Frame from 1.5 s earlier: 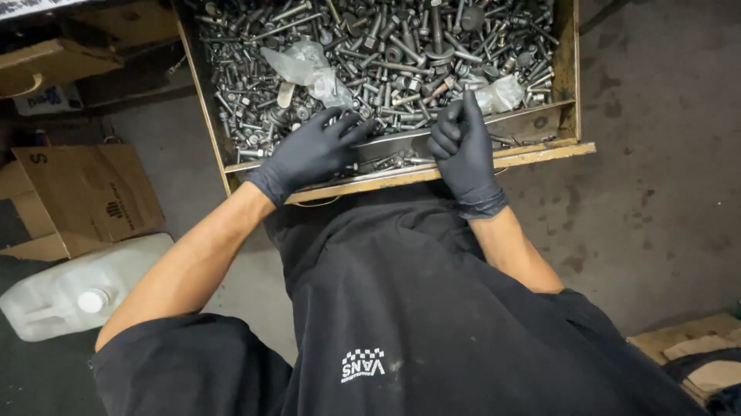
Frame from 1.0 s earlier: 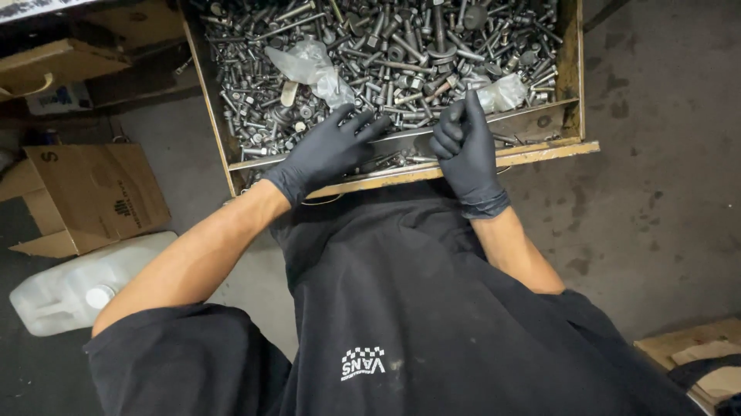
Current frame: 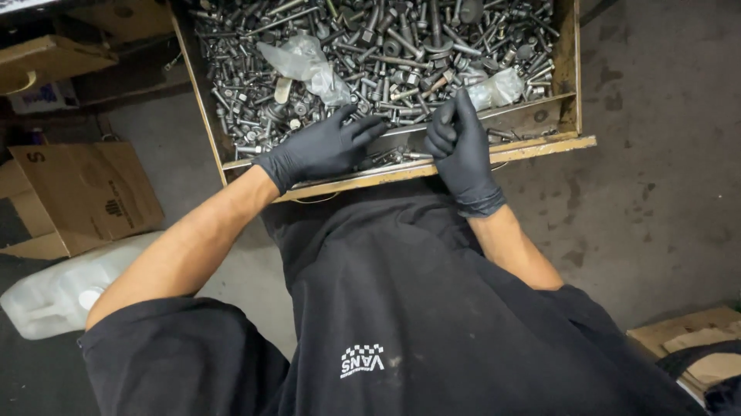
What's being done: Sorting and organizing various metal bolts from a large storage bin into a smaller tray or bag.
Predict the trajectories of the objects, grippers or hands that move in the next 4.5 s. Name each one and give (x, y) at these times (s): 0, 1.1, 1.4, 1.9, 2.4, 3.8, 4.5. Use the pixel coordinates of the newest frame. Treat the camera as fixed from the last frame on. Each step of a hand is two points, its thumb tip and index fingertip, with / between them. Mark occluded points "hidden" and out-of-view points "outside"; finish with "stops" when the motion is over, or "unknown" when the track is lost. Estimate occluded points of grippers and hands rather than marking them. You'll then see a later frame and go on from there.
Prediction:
bunch of small metal washers: hidden (445, 132) (441, 137) (423, 143) (421, 151) (457, 107) (435, 130)
left hand: (363, 147)/(360, 139) (372, 147)/(364, 154) (389, 143)/(385, 142) (411, 134)/(408, 122) (399, 127)/(397, 122) (357, 159)/(351, 155) (385, 148)/(381, 139)
right hand: (464, 91)/(442, 120) (469, 98)/(436, 103) (464, 105)/(431, 110) (444, 106)/(408, 108) (445, 112)/(403, 119) (490, 76)/(446, 76) (461, 96)/(422, 96)

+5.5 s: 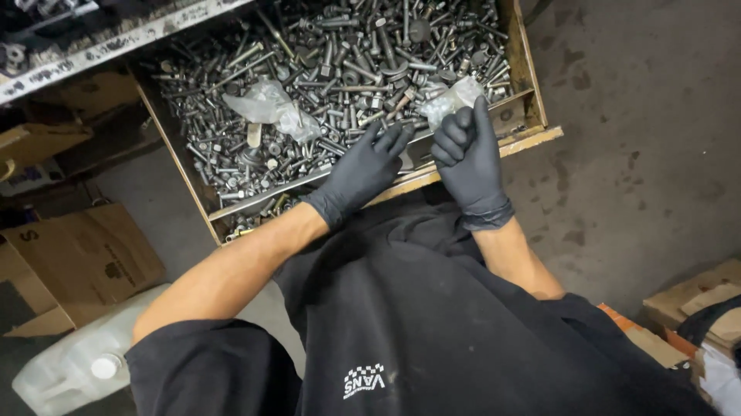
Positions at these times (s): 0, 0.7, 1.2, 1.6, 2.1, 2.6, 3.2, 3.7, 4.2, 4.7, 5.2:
bunch of small metal washers: hidden (438, 140) (440, 145) (443, 147) (406, 162) (390, 163) (373, 164) hidden hidden hidden hidden
left hand: (393, 161)/(395, 158) (380, 168)/(388, 164) (384, 166)/(384, 163) (374, 177)/(385, 165) (391, 161)/(394, 149) (374, 180)/(376, 170) (356, 174)/(349, 169) (135, 216)/(113, 201) (196, 208)/(183, 197) (340, 184)/(340, 176) (354, 182)/(349, 167)
right hand: (483, 101)/(464, 125) (466, 107)/(432, 112) (467, 112)/(432, 116) (470, 115)/(435, 118) (425, 126)/(389, 134) (455, 107)/(438, 135) (385, 130)/(359, 141) outside outside (383, 171)/(379, 164) (364, 176)/(366, 165)

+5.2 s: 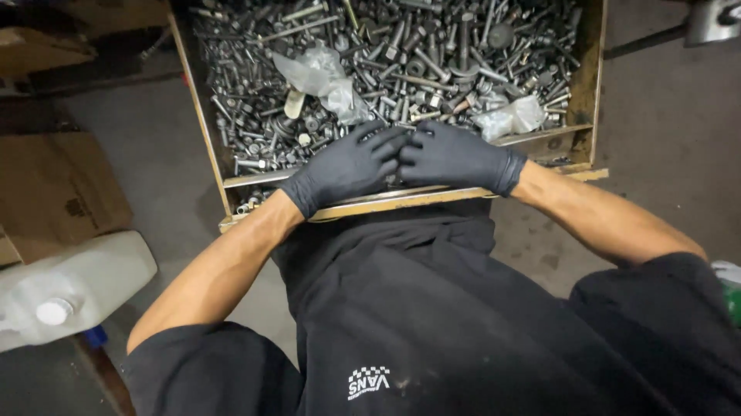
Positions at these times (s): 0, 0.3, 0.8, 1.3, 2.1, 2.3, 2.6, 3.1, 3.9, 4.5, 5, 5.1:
left hand: (390, 179)/(387, 162) (376, 174)/(373, 163) (364, 182)/(361, 175) (403, 180)/(413, 160) (395, 180)/(400, 159) (401, 179)/(400, 159) (404, 172)/(405, 159) (412, 173)/(411, 172) (342, 162)/(345, 148) (6, 7)/outside (254, 97)/(239, 83) (342, 146)/(331, 142)
right hand: (401, 174)/(406, 164) (417, 161)/(426, 145) (401, 176)/(400, 171) (447, 175)/(445, 154) (431, 180)/(439, 158) (430, 172)/(435, 158) (454, 198)/(449, 182) (443, 214)/(429, 169) (461, 152)/(449, 136) (380, 154)/(366, 147) (414, 113)/(407, 100) (464, 88)/(452, 96)

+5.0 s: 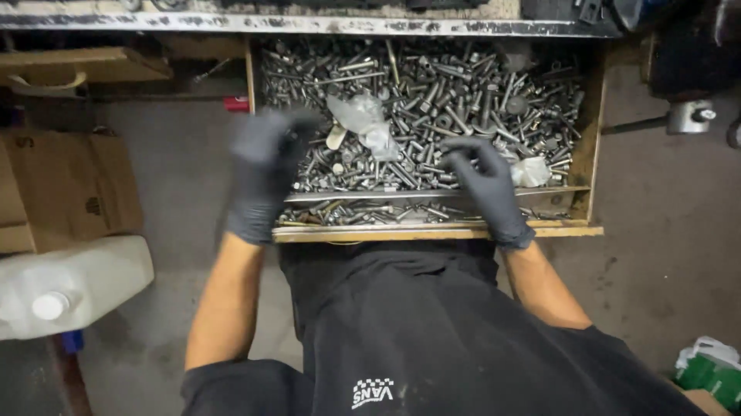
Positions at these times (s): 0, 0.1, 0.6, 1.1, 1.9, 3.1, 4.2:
left hand: (318, 126)/(311, 114) (381, 177)/(373, 172) (474, 210)/(478, 200) (458, 211)/(487, 199) (455, 213)/(492, 175) (477, 198)/(477, 198) (482, 198)/(487, 194)
right hand: (449, 157)/(445, 146) (493, 143)/(482, 148) (526, 210)/(533, 207) (527, 216)/(516, 203) (516, 219)/(508, 211) (542, 209)/(531, 199) (541, 212)/(535, 199)

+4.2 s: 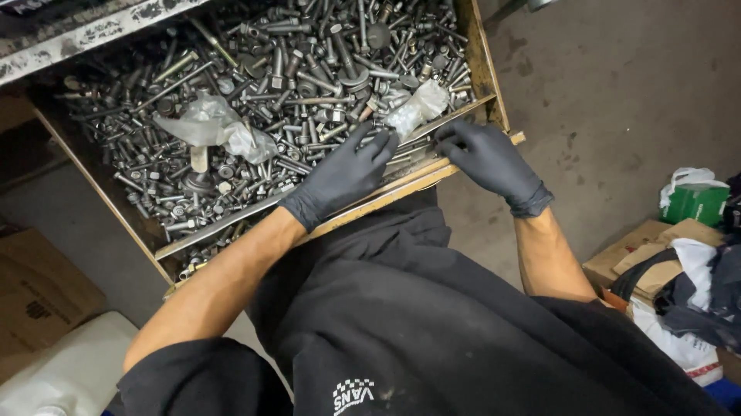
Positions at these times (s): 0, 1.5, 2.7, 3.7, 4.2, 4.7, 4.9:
long silver bolt: (412, 150) (387, 254) (298, 207) (268, 187) hidden hidden hidden
brass-colored flange bolt: hidden (361, 272) (234, 247) (187, 268) (4, 242) (10, 216) outside
left hand: (380, 159)/(382, 153) (355, 298)/(365, 319) (275, 285)/(275, 255) (253, 262)/(223, 248) (41, 258)/(53, 213) (44, 232)/(65, 196) (30, 243)/(50, 207)
right hand: (442, 149)/(434, 137) (378, 248)/(377, 227) (308, 181)/(288, 172) (280, 156)/(269, 160) unknown

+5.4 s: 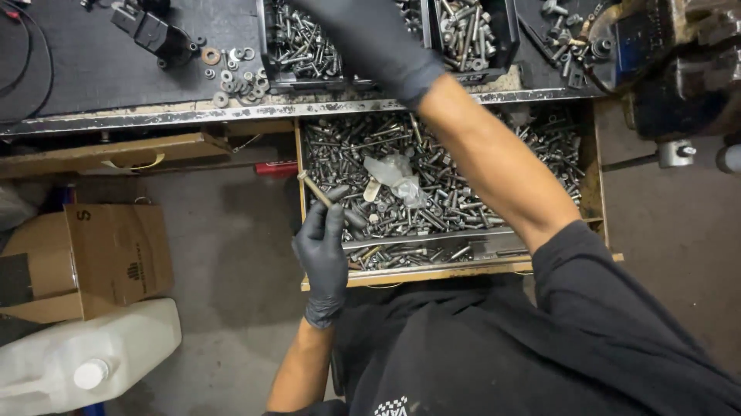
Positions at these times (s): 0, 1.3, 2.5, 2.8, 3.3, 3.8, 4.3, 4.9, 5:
brass-colored flange bolt: (317, 191) (476, 82) hidden hidden hidden hidden hidden hidden hidden
medium silver hex bolt: hidden hidden hidden (526, 256) (526, 256) (525, 258) (565, 305) (571, 316) (572, 316)
left hand: (339, 201)/(349, 193) (415, 196)/(444, 192) (451, 231)/(464, 218) (479, 255)/(488, 248) (479, 254)/(485, 245) (525, 267)/(529, 254) (565, 310)/(570, 298) (585, 322)/(588, 305) (593, 320)/(595, 307)
right hand: (300, 25)/(271, 3) (500, 83)/(503, 82) (568, 131)/(592, 162) (581, 204)/(579, 222) (585, 216)/(583, 234) (547, 266)/(548, 244) (573, 309)/(590, 299) (586, 325)/(600, 309) (588, 328)/(595, 307)

